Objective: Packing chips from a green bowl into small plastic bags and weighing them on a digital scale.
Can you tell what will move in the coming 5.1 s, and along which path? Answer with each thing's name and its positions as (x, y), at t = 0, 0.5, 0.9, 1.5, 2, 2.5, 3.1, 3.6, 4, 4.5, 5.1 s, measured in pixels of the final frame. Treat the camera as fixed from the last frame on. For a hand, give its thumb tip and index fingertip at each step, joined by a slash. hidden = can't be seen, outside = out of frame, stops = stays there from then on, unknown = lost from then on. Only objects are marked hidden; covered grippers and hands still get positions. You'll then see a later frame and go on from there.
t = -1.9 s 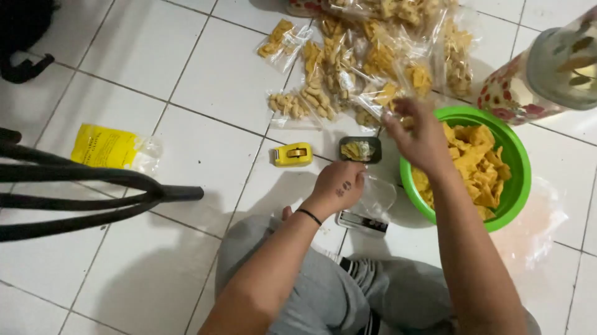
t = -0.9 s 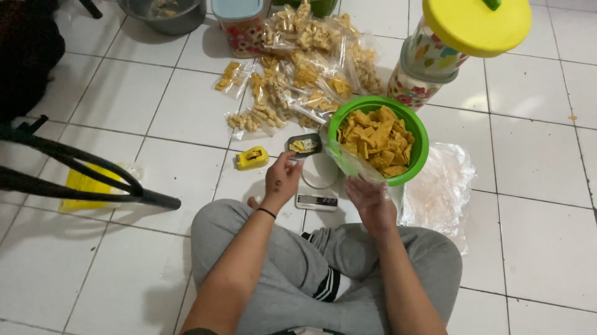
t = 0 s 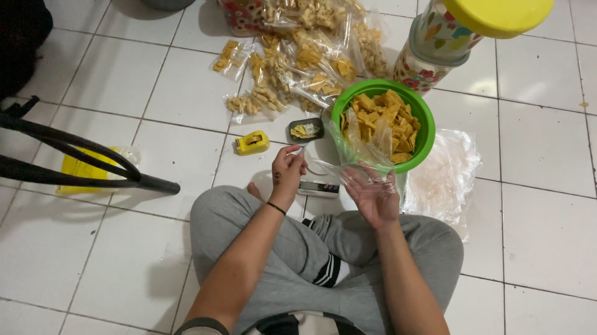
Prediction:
left hand: (301, 155)/(300, 148) (355, 205)/(340, 196) (353, 197)/(346, 200) (338, 210)/(335, 207) (317, 153)/(341, 152) (334, 179)/(335, 159) (310, 147)/(319, 158) (338, 182)/(331, 184) (341, 188)/(337, 190) (346, 185)/(342, 186) (347, 194)/(341, 195)
right hand: (396, 169)/(365, 161) (357, 178)/(354, 168) (384, 174)/(358, 167) (330, 193)/(338, 169) (323, 223)/(318, 217) (376, 172)/(371, 159) (333, 193)/(340, 174) (352, 178)/(344, 174) (353, 179)/(336, 178) (370, 175)/(343, 165) (348, 173)/(345, 166)

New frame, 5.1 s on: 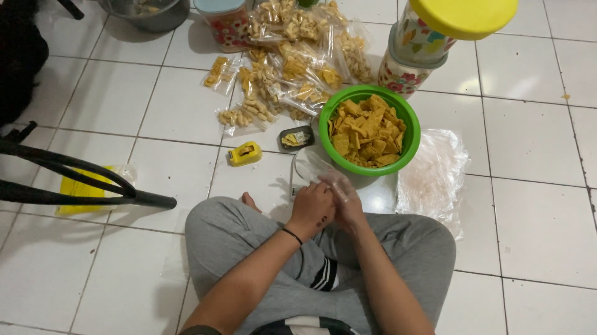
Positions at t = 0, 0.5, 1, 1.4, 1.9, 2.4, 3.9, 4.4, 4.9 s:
left hand: (334, 199)/(328, 201) (339, 203)/(335, 207) (346, 208)/(341, 215) (344, 210)/(336, 215) (351, 220)/(337, 234) (347, 201)/(331, 191) (345, 215)/(345, 202) (360, 194)/(339, 190) (355, 209)/(344, 211)
right hand: (335, 178)/(332, 172) (353, 176)/(344, 161) (346, 176)/(343, 159) (362, 175)/(343, 159) (352, 173)/(339, 158) (320, 211)/(315, 169) (302, 211)/(300, 178) (340, 156)/(348, 136) (368, 151)/(344, 134)

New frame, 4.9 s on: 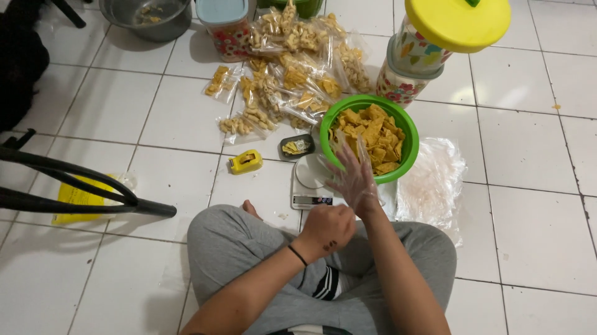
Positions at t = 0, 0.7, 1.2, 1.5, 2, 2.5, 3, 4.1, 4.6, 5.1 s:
left hand: (357, 217)/(345, 219) (364, 217)/(356, 221) (353, 210)/(347, 211) (352, 217)/(346, 222) (353, 223)/(347, 232) (349, 216)/(333, 203) (351, 209)/(344, 208) (370, 226)/(361, 223) (402, 213)/(397, 214) (409, 204)/(395, 196)
right hand: (368, 159)/(344, 142) (367, 165)/(346, 149) (378, 159)/(350, 141) (389, 160)/(359, 136) (381, 154)/(357, 133) (303, 195)/(296, 171) (315, 200)/(302, 177) (385, 159)/(369, 141) (421, 198)/(437, 185) (409, 215)/(412, 198)

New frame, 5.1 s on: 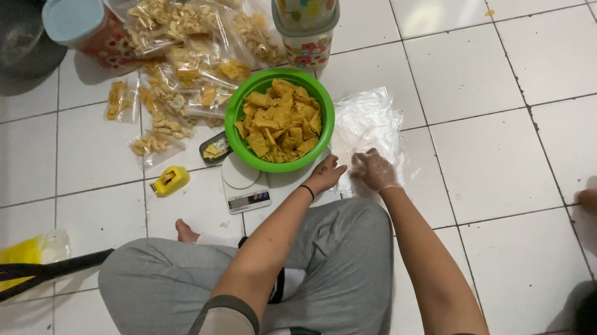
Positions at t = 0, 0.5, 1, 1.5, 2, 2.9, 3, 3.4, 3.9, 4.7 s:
small clear plastic bag: hidden (369, 156) (371, 154) (405, 147) (267, 181) (250, 170) (253, 173) (255, 167) (253, 183) (246, 208)
left hand: (346, 166)/(336, 160) (349, 157)/(328, 141) (350, 171)/(341, 169) (345, 166)/(335, 174) (236, 187)/(249, 185) (215, 177)/(222, 182) (219, 178)/(225, 185) (223, 180)/(227, 171) (219, 180)/(194, 171) (243, 189)/(245, 198)
right hand: (355, 175)/(356, 157) (374, 153)/(371, 154) (369, 154)/(367, 154) (426, 133)/(417, 137) (288, 167)/(287, 172) (286, 178)/(290, 174) (291, 177)/(292, 175) (291, 170)/(294, 168) (276, 175)/(280, 176) (243, 206)/(245, 194)

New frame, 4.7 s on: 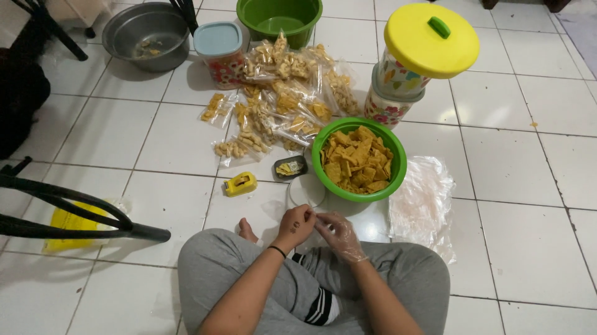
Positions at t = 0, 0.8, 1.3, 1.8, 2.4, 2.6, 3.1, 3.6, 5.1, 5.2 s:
small clear plastic bag: (312, 228) (306, 212) (313, 228) (318, 219) (317, 220) (315, 220) (296, 205) (303, 203) (322, 207) (317, 201)
left hand: (312, 211)/(311, 219) (310, 199)/(310, 205) (314, 211)/(313, 219) (310, 211)/(305, 221) (301, 208)/(297, 215) (299, 207)/(297, 216) (301, 207)/(300, 216) (318, 217)/(311, 222) (337, 233)/(326, 239) (328, 221)/(318, 228)
right hand: (314, 224)/(316, 216) (318, 216)/(319, 208) (314, 221)/(316, 210) (323, 212)/(322, 207) (324, 214)/(327, 205) (339, 216)/(332, 212) (311, 226)/(308, 218) (319, 224)/(322, 203) (339, 206)/(326, 199) (336, 202)/(330, 192)

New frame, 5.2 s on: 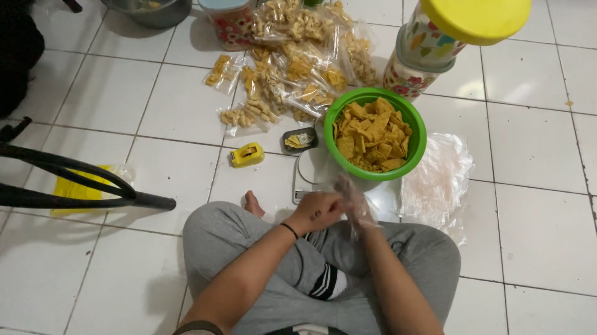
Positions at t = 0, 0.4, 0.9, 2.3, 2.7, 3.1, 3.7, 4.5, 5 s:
yellow tape dispenser: (247, 154) (247, 154) (247, 154) (252, 158) (259, 155) (265, 152) (271, 156) stops
small clear plastic bag: (330, 182) (319, 182) (321, 185) (315, 190) (316, 191) (315, 190) (305, 193) (321, 167) (315, 166)
left hand: (342, 204)/(331, 210) (312, 198)/(299, 183) (277, 157)/(276, 139) (255, 164)/(245, 154) (262, 163)/(249, 158) (272, 162)/(260, 162) (303, 157)/(291, 161) (287, 158)/(292, 159) (288, 160)/(294, 157)
right hand: (350, 183)/(343, 173) (327, 188)/(332, 179) (321, 191)/(327, 193) (320, 192)/(323, 198) (321, 192)/(323, 198) (324, 192)/(322, 197) (331, 195)/(326, 178) (375, 179)/(369, 165) (375, 186)/(387, 186)

